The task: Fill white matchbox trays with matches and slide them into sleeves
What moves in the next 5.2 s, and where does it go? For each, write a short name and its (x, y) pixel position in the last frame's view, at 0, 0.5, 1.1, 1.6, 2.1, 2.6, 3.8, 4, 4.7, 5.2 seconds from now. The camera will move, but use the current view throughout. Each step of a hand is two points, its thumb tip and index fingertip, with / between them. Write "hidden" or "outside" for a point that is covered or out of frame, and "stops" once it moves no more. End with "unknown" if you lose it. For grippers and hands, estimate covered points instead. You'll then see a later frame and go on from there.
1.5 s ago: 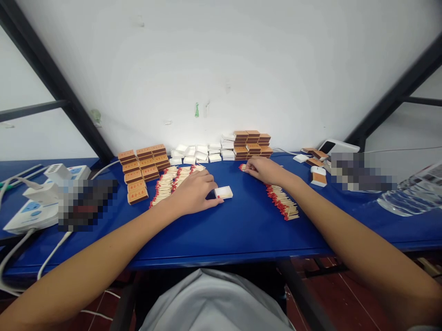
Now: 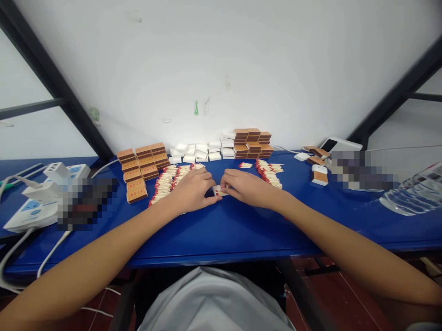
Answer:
red-tipped match: hidden hidden (245, 167) (235, 174) (220, 190) hidden hidden hidden hidden hidden
red-tipped match: hidden hidden hidden hidden hidden hidden (243, 168) (243, 168) (243, 169) (230, 177)
right hand: (224, 188)/(225, 192) (247, 166)/(247, 169) (247, 167)/(249, 169) (237, 173)/(239, 175) (223, 188)/(224, 191) (250, 166)/(250, 168) (241, 168)/(244, 169) (241, 168)/(245, 169) (243, 168)/(244, 170) (230, 177)/(233, 179)

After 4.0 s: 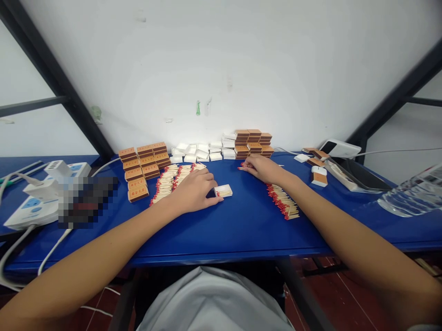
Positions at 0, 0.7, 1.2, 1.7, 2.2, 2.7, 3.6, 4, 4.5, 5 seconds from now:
red-tipped match: (244, 168) (244, 169) (231, 177) (223, 190) hidden hidden hidden hidden hidden hidden
red-tipped match: hidden hidden hidden hidden hidden (242, 170) (240, 176) (240, 176) (227, 184) hidden
right hand: (242, 168)/(245, 170) (244, 168)/(245, 170) (231, 177)/(234, 179) (227, 187)/(228, 190) (237, 171)/(238, 173) (242, 168)/(243, 171) (236, 173)/(238, 176) (240, 175)/(241, 173) (229, 181)/(231, 184) (245, 166)/(244, 167)

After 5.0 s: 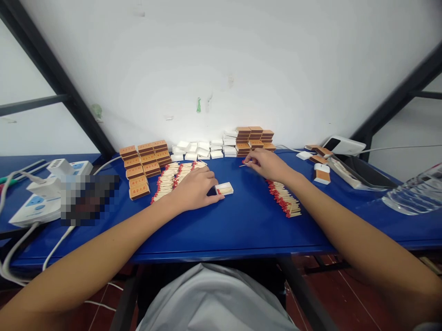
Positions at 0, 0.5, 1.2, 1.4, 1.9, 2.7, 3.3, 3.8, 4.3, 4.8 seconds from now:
red-tipped match: hidden hidden (248, 164) (248, 164) (247, 165) (223, 188) hidden hidden hidden hidden
right hand: (247, 163)/(245, 165) (244, 166)/(247, 168) (248, 163)/(249, 165) (248, 163)/(249, 166) (247, 164)/(249, 167) (224, 183)/(225, 189) (248, 162)/(249, 164) (248, 163)/(249, 165) (247, 163)/(248, 164) (246, 164)/(250, 168)

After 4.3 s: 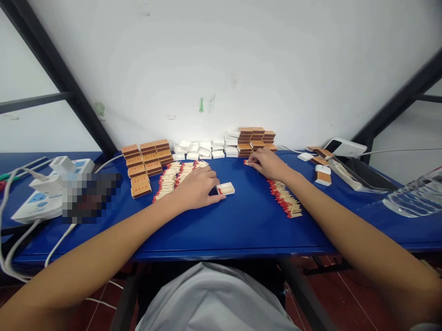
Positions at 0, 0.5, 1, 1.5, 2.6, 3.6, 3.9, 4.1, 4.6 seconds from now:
red-tipped match: hidden hidden hidden hidden (248, 164) (247, 166) (247, 166) (247, 166) (224, 186)
right hand: (248, 163)/(249, 165) (247, 165)/(251, 168) (247, 166)/(251, 168) (247, 165)/(249, 167) (249, 161)/(249, 163) (246, 165)/(247, 167) (245, 165)/(248, 167) (245, 164)/(249, 167) (224, 183)/(223, 187)

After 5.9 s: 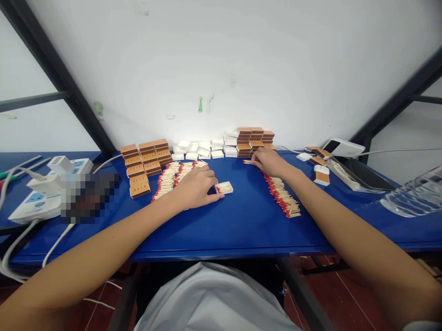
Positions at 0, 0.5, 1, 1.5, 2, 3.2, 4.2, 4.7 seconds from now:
red-tipped match: (248, 163) (248, 163) (248, 163) (248, 163) (247, 164) (224, 186) hidden hidden
red-tipped match: hidden hidden hidden hidden hidden (248, 162) (247, 164) (223, 183)
right hand: (249, 161)/(253, 164) (250, 162)/(251, 164) (248, 161)/(251, 163) (248, 161)/(250, 163) (245, 161)/(248, 165) (225, 185)/(226, 187) (248, 161)/(250, 165) (225, 180)/(227, 185)

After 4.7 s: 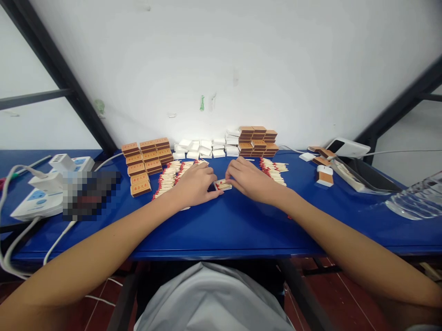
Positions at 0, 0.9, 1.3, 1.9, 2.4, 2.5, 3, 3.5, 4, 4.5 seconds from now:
red-tipped match: (250, 160) (248, 162) (246, 164) (224, 183) hidden hidden hidden hidden hidden hidden
red-tipped match: hidden hidden hidden hidden (283, 170) (283, 170) (282, 170) (273, 166) (233, 186) (230, 187)
right hand: (226, 180)/(228, 184) (250, 162)/(251, 163) (247, 162)/(249, 166) (228, 179)/(228, 183) (288, 164)/(285, 166) unknown

